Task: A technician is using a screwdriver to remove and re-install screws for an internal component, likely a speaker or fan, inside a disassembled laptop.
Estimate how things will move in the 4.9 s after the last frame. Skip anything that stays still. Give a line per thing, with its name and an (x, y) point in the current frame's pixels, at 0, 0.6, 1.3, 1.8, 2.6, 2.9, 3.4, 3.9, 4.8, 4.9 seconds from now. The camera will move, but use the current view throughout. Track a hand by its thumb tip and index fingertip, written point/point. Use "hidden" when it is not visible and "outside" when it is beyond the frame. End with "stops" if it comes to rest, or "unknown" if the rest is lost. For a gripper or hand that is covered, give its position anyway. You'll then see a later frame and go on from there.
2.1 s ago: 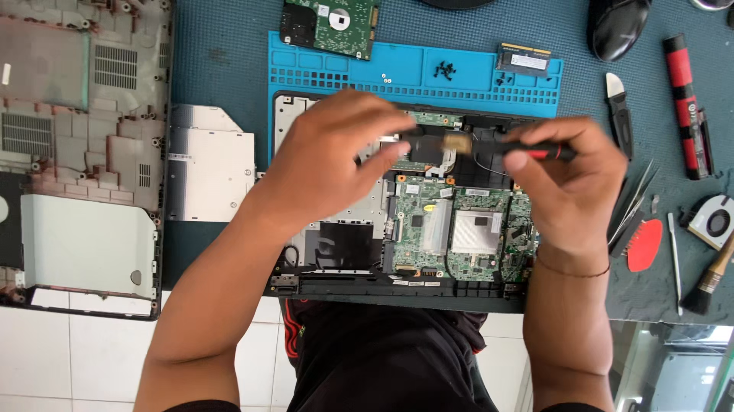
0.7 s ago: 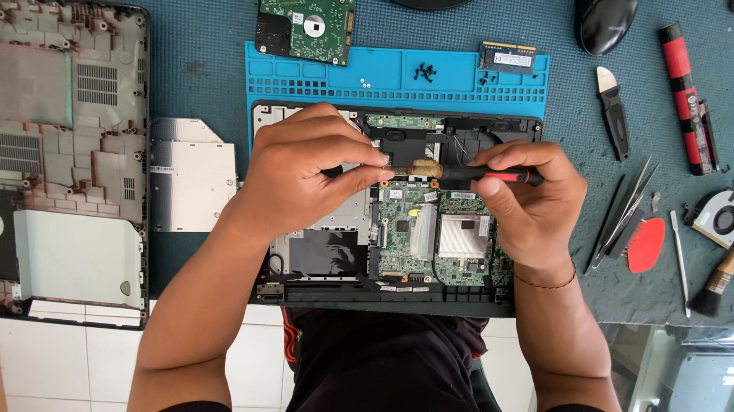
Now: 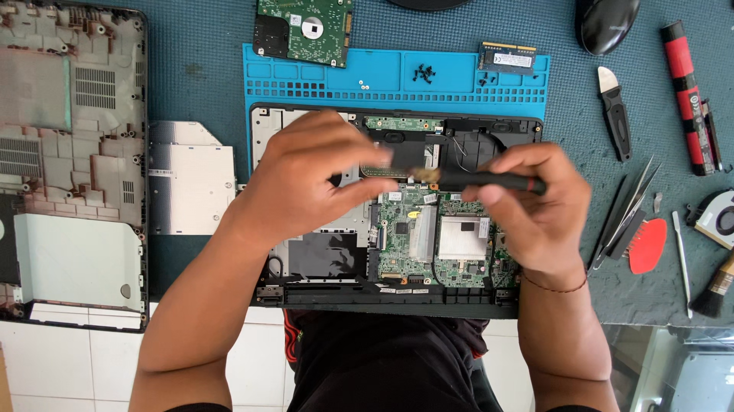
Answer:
red and black screwdriver: (470, 179) (554, 134) (630, 140) (558, 123) stops
thin white and black speaker wire: (461, 151) (461, 151) (461, 151) (461, 151) (464, 145) (462, 144) (461, 139) (466, 138) (474, 171) (474, 171)
left hand: (394, 189)/(389, 161) (392, 204)/(396, 163) (388, 184)/(403, 152) (395, 173)/(407, 146) (393, 168)/(396, 157) (392, 165)/(395, 160) (395, 171)/(405, 145) stops
right hand: (481, 185)/(496, 169) (577, 144)/(599, 136) (667, 107)/(697, 76) (548, 148)/(574, 98) (475, 135)/(474, 132) (477, 139)/(472, 139) (477, 135)/(479, 136) (487, 134)/(485, 135) (483, 176)/(495, 137) (487, 183)/(502, 145)

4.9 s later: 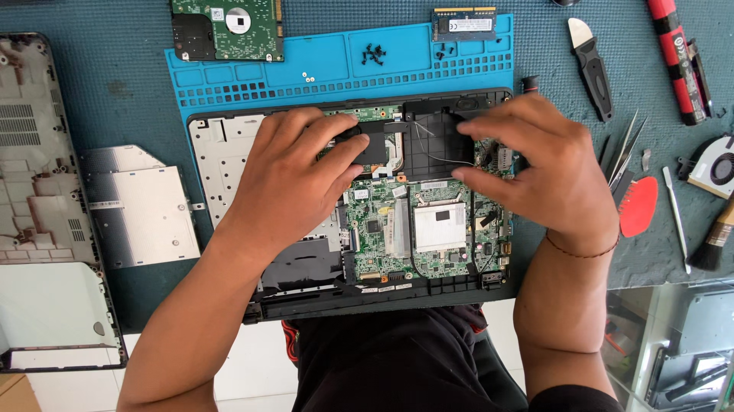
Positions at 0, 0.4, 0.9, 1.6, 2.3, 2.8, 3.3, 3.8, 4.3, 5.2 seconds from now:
thin white and black speaker wire: (439, 159) (438, 159) (451, 160) (456, 131) (450, 129) (445, 130) (447, 125) (450, 120) (453, 121) (459, 120)
left hand: (358, 166)/(361, 140) (366, 167)/(361, 136) (439, 145)/(426, 120) (409, 136)/(424, 130) (425, 148)/(420, 134) (425, 123)/(426, 111) (422, 129)/(420, 123) (405, 131)/(410, 136) (401, 128)/(406, 130) (415, 117)/(416, 120)
right hand: (454, 170)/(464, 128) (448, 160)/(451, 153) (474, 177)/(465, 157) (507, 147)/(500, 139) (478, 134)/(496, 138) (465, 138)/(487, 151) (453, 149)/(477, 146) (465, 151)/(476, 154) (483, 158)/(482, 150) (490, 148)/(479, 114)

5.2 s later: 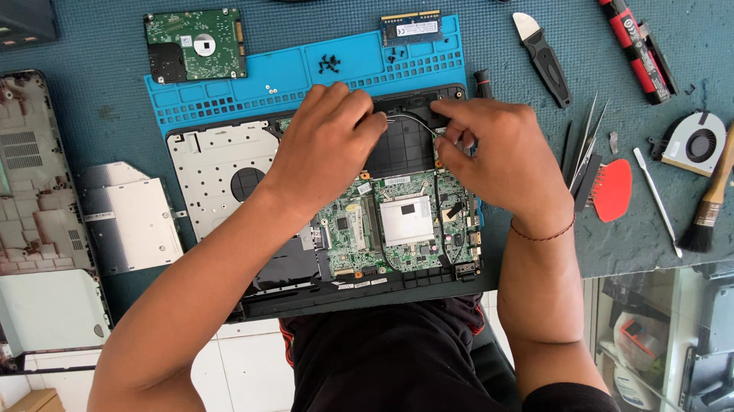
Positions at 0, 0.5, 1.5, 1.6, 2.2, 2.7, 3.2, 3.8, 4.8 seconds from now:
red and black screwdriver: (483, 86) (483, 86) (534, 59) (556, 49) (503, 38) (539, 28) (557, 30) (503, 59) (483, 84)
black plastic speaker module: (416, 103) (416, 103) (416, 103) (416, 103) (416, 103) (430, 87) (444, 71) (443, 47) (449, 77)
thin white and black speaker wire: (413, 117) (414, 117) hidden hidden hidden (427, 127) (423, 114) (415, 101) (423, 127)
left hand: (372, 117)/(373, 120) (373, 121)/(372, 124) (387, 135)/(435, 106) (385, 141)/(426, 110) (394, 141)/(425, 111) (405, 135)/(419, 114) (397, 110)/(411, 96) (387, 96)/(395, 84) (400, 107)/(410, 115)
right hand: (445, 141)/(431, 110) (450, 138)/(447, 104) (520, 83)/(528, 88) (543, 65)/(551, 76) (487, 59)/(494, 49) (531, 36)/(544, 32) (554, 34)/(569, 44) (504, 89)/(517, 77) (488, 112)/(501, 97)

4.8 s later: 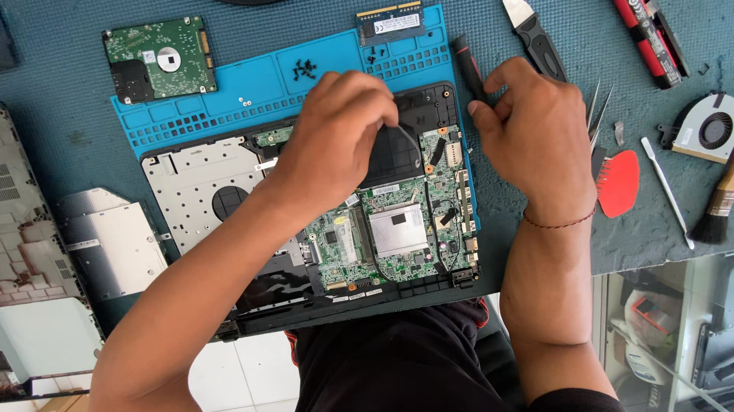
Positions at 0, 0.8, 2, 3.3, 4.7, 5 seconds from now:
red and black screwdriver: (473, 80) (465, 58) (465, 58) (465, 58) (486, 47) (514, 36)
black plastic speaker module: (413, 110) (395, 117) (399, 128) (410, 117) stops
thin white and black speaker wire: (407, 135) (403, 154) stops
left hand: (381, 114)/(391, 123) (378, 149)/(358, 89) (383, 156)/(369, 101) (395, 139)/(393, 100) (376, 125)/(399, 100) (374, 123)/(397, 103)
right hand: (480, 110)/(492, 92) (452, 109)/(451, 83) (451, 106)/(469, 87) (453, 88)/(458, 88) (478, 72)/(494, 68) (500, 56)/(515, 43)

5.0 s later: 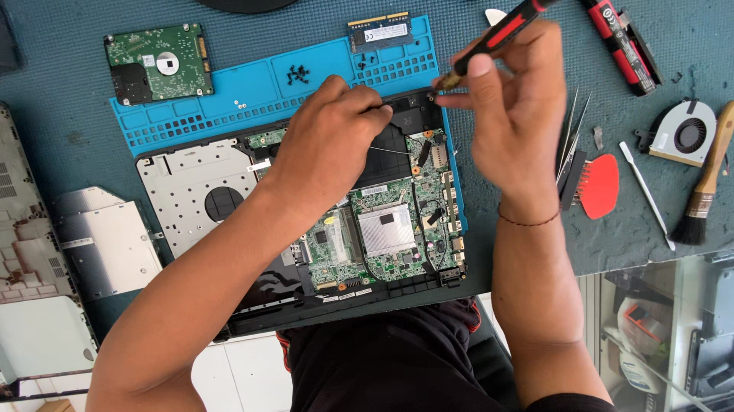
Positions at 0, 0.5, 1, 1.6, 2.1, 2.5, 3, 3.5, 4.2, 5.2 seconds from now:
red and black screwdriver: (491, 42) (475, 46) (470, 51) (474, 50) (476, 50) (502, 42) (457, 59) (449, 62) (431, 80) (445, 76)
left hand: (364, 126)/(386, 107) (366, 126)/(387, 108) (407, 137)/(383, 120) (401, 126)/(400, 117) (401, 130)/(399, 103) (414, 126)/(400, 90) (395, 136)/(396, 124) (385, 134)/(396, 125) stops
right hand: (477, 60)/(492, 49) (462, 63)/(476, 54) (458, 67)/(475, 58) (463, 70)/(476, 59) (465, 67)/(479, 55) (489, 53)/(505, 54) (439, 76)/(467, 68) (434, 79)/(457, 72) (422, 95)/(436, 72) (412, 94)/(436, 21)

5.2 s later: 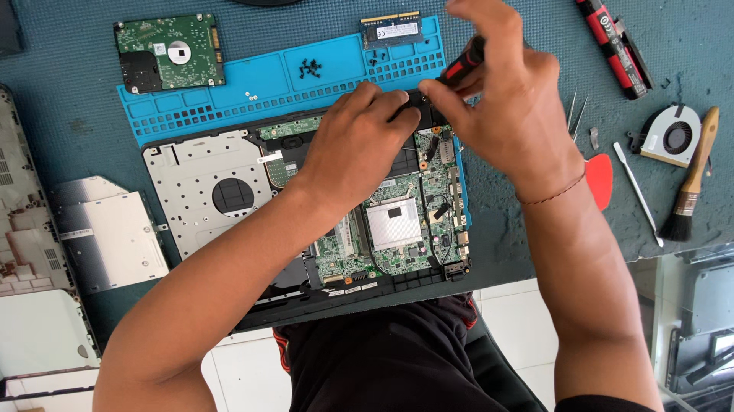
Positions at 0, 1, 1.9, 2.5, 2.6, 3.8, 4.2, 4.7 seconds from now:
left hand: (393, 129)/(405, 117) (388, 130)/(404, 115) (384, 129)/(401, 120) (389, 130)/(406, 113) (387, 129)/(405, 114) (388, 140)/(407, 112) (384, 144)/(409, 112) (381, 142)/(391, 105)
right hand: (425, 89)/(455, 17) (449, 74)/(454, 57) (439, 77)/(467, 55) (441, 75)/(493, 49) (443, 80)/(479, 51) (458, 84)/(463, 61) (451, 87)/(459, 55) (454, 89)/(462, 49)

